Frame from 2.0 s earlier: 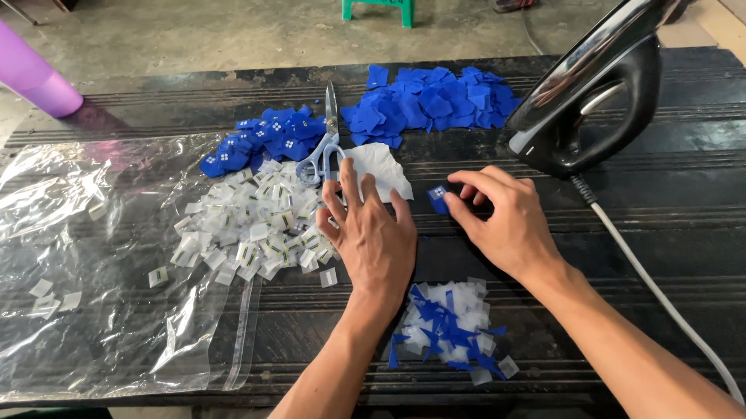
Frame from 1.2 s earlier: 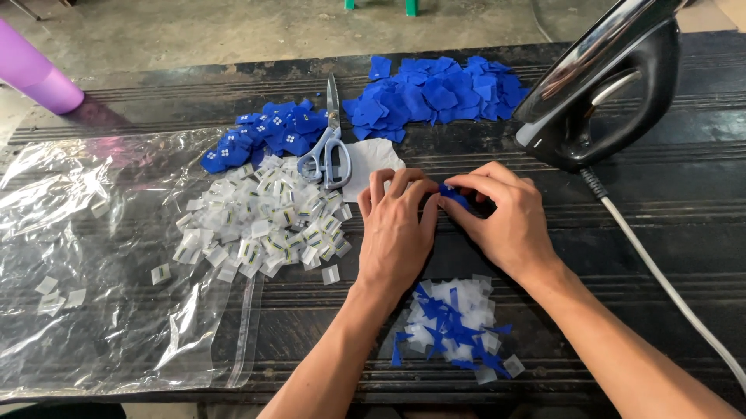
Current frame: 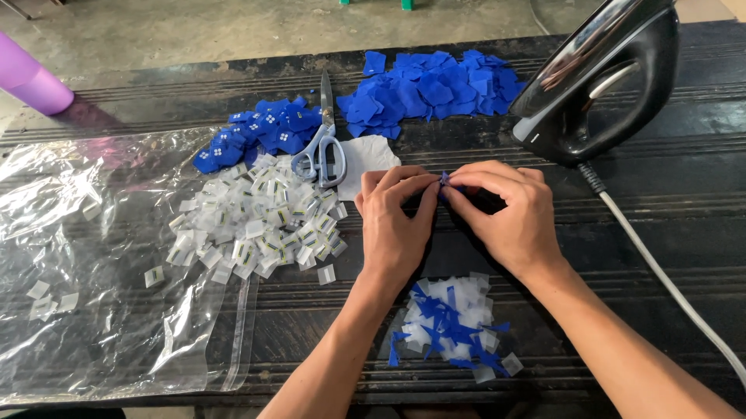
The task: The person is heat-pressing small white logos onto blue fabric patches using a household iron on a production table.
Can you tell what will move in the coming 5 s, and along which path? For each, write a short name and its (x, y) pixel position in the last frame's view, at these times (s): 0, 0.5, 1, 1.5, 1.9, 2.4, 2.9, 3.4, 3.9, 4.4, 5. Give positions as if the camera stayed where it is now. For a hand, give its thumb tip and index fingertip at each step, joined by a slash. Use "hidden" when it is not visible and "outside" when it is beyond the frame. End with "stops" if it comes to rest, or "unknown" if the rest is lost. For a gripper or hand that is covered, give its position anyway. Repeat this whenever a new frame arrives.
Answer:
blue fabric patch with white logo: (444, 184) (443, 189) (431, 177) (435, 181) (433, 182) (357, 145) (293, 113) (286, 141) stops
clear backing film square: (445, 178) (445, 177) (463, 281) (464, 291) hidden hidden hidden hidden hidden hidden hidden
blue fabric patch: hidden hidden hidden hidden hidden hidden hidden (381, 130) (394, 134) (417, 158) (435, 163)
left hand: (436, 187)/(439, 183) (435, 186)/(437, 182) (416, 177)/(421, 174) (421, 181)/(424, 168) (423, 181)/(410, 157) (340, 139)/(341, 133) (300, 112)/(296, 97) (392, 173)/(397, 171) (382, 177)/(390, 176) (380, 182)/(390, 172) (414, 193)/(429, 180)
right hand: (444, 188)/(447, 183) (447, 180)/(451, 181) (469, 281)/(480, 287) (468, 300)/(505, 286) (451, 192)/(448, 164) (444, 168)/(435, 162) (440, 179)/(428, 171) (415, 162)/(407, 151) (409, 143)/(404, 139) (424, 168)/(413, 154) (458, 177)/(446, 156)

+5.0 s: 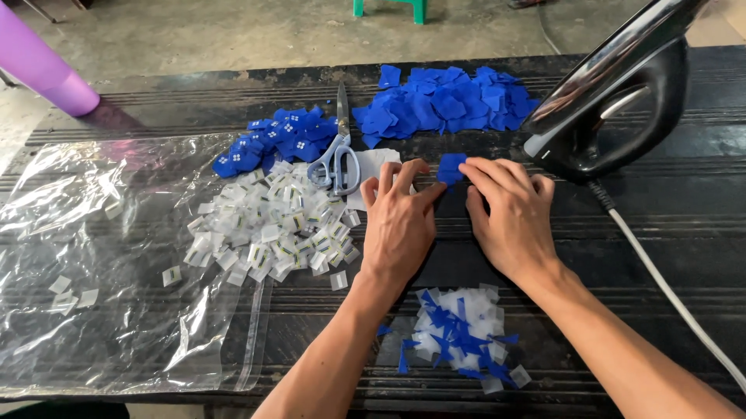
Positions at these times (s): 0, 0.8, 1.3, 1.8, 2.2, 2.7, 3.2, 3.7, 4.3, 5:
blue fabric patch: (449, 176) (451, 182) (446, 185) (447, 189) (453, 195) stops
left hand: (428, 204)/(443, 192) (427, 202)/(445, 197) (415, 206)/(442, 200) (416, 208)/(447, 202) (424, 211)/(452, 212) (425, 206)/(446, 206) (430, 205)/(446, 209) (397, 209)/(405, 198) (325, 239)/(317, 225) (322, 247)/(302, 217)
right hand: (471, 190)/(460, 169) (445, 204)/(455, 199) (461, 226)/(467, 227) (467, 246)/(465, 246) (468, 201)/(465, 182) (459, 203)/(456, 187) (458, 207)/(458, 188) (462, 207)/(459, 189) stops

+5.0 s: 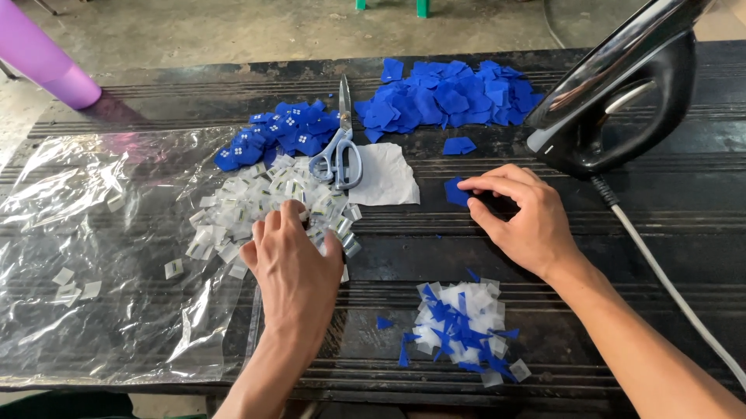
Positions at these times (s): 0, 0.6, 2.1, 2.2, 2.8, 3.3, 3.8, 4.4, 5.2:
left hand: (324, 241)/(304, 211) (310, 243)/(302, 206) (302, 190)/(307, 187) (302, 193)/(304, 190) (340, 176)/(341, 172) (354, 177)/(362, 167) (331, 216)/(311, 203) (333, 177)/(338, 171) (461, 178)/(464, 173)
right hand: (470, 202)/(462, 185) (470, 202)/(462, 186) (472, 203)/(463, 188) (471, 203)/(464, 189) (470, 201)/(461, 187) (474, 195)/(466, 185) (472, 199)/(464, 185) (471, 197)/(464, 185) (476, 188)/(484, 182)

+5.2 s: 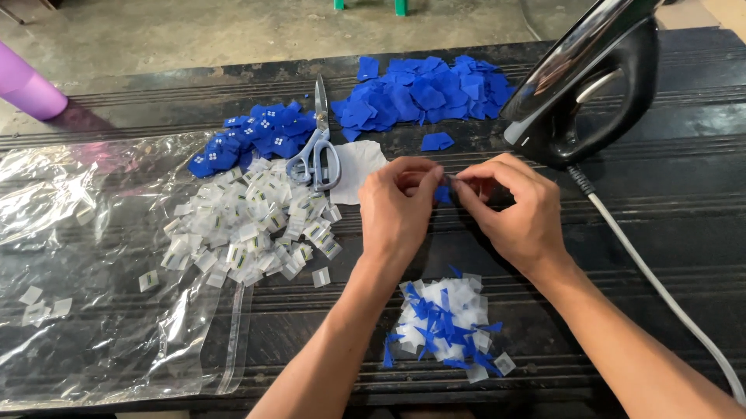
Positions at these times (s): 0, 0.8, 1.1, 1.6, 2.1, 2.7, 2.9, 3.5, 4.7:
left hand: (437, 174)/(440, 169) (438, 178)/(431, 177) (433, 198)/(426, 189) (432, 199)/(425, 187) (430, 198)/(425, 188) (430, 197)/(424, 188) (429, 198)/(424, 187) (430, 198)/(424, 188) (375, 202)/(379, 180)
right hand: (451, 183)/(459, 177) (453, 186)/(452, 175) (451, 188)/(444, 176) (436, 186)/(431, 179) (442, 185)/(437, 170) (438, 188)/(435, 170) (440, 186)/(437, 171) (439, 184)/(436, 168) (462, 163)/(450, 160)

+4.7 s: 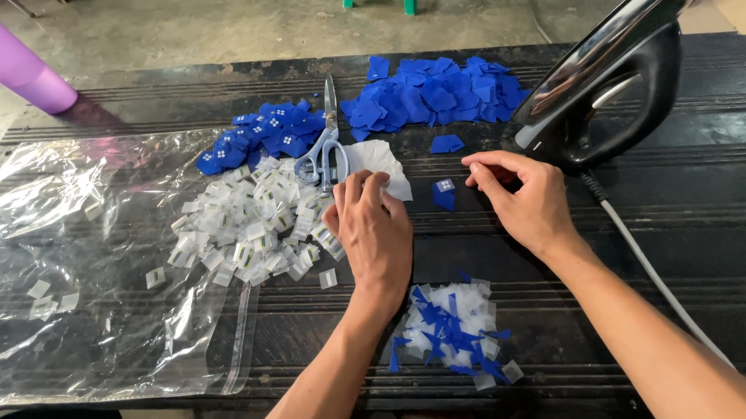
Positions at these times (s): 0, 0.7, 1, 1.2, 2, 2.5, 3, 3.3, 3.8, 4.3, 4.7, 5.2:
white pressing cloth: (375, 166) (375, 166) (377, 168) (379, 162) (445, 137) (446, 179) (442, 195) stops
black and chrome clothes iron: (606, 86) (606, 86) (606, 86) (606, 86) (606, 86) (606, 86) (606, 86) (606, 86) (606, 86) (606, 86) (608, 74) (576, 199)
left hand: (385, 204)/(389, 182) (397, 203)/(393, 181) (396, 199)/(388, 170) (391, 183)/(390, 171) (438, 182)/(407, 145) (419, 190)/(406, 164) (434, 199)/(416, 169) (439, 200)/(421, 173) (449, 214)/(424, 185) (449, 212)/(426, 181) (453, 213)/(427, 180) (454, 218)/(425, 182)
right hand: (475, 166)/(463, 163) (454, 174)/(445, 160) (459, 169)/(454, 161) (465, 165)/(458, 163) (460, 141)/(460, 148) (465, 176)/(466, 144) (469, 185)/(479, 162) (455, 196)/(462, 181) (455, 200)/(460, 185) (668, 106)/(705, 130) (643, 84)/(651, 97) (514, 144)/(574, 165)

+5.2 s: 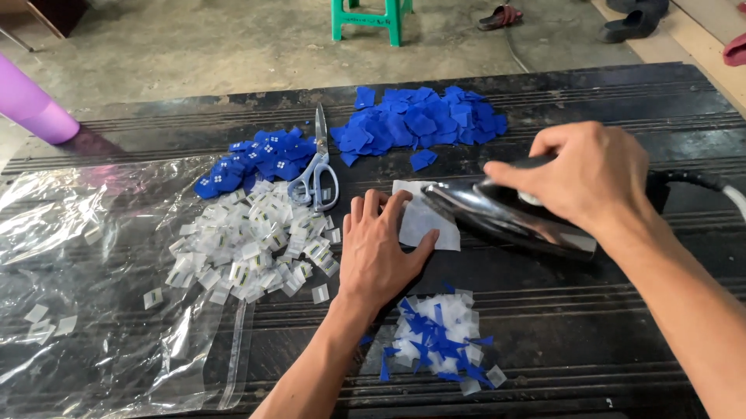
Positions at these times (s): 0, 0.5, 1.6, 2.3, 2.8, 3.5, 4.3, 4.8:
white pressing cloth: (424, 216) (424, 216) (424, 216) (424, 216) (424, 216) (426, 208) (418, 193) (407, 188)
black and chrome clothes iron: (542, 212) (541, 209) (545, 209) (546, 94) (553, 101) stops
left hand: (435, 232)/(408, 199) (436, 233)/(409, 199) (436, 233)/(409, 199) (436, 234)/(409, 201) (429, 242)/(407, 203) (422, 242)/(419, 223) (404, 207)/(411, 206) (393, 204)/(398, 203)
right hand: (485, 164)/(539, 182) (476, 180)/(538, 188) (483, 182)/(536, 186) (615, 63)/(603, 84) (621, 89)/(597, 116) (522, 160)/(531, 159) (446, 216)/(430, 202) (445, 226)/(436, 225)

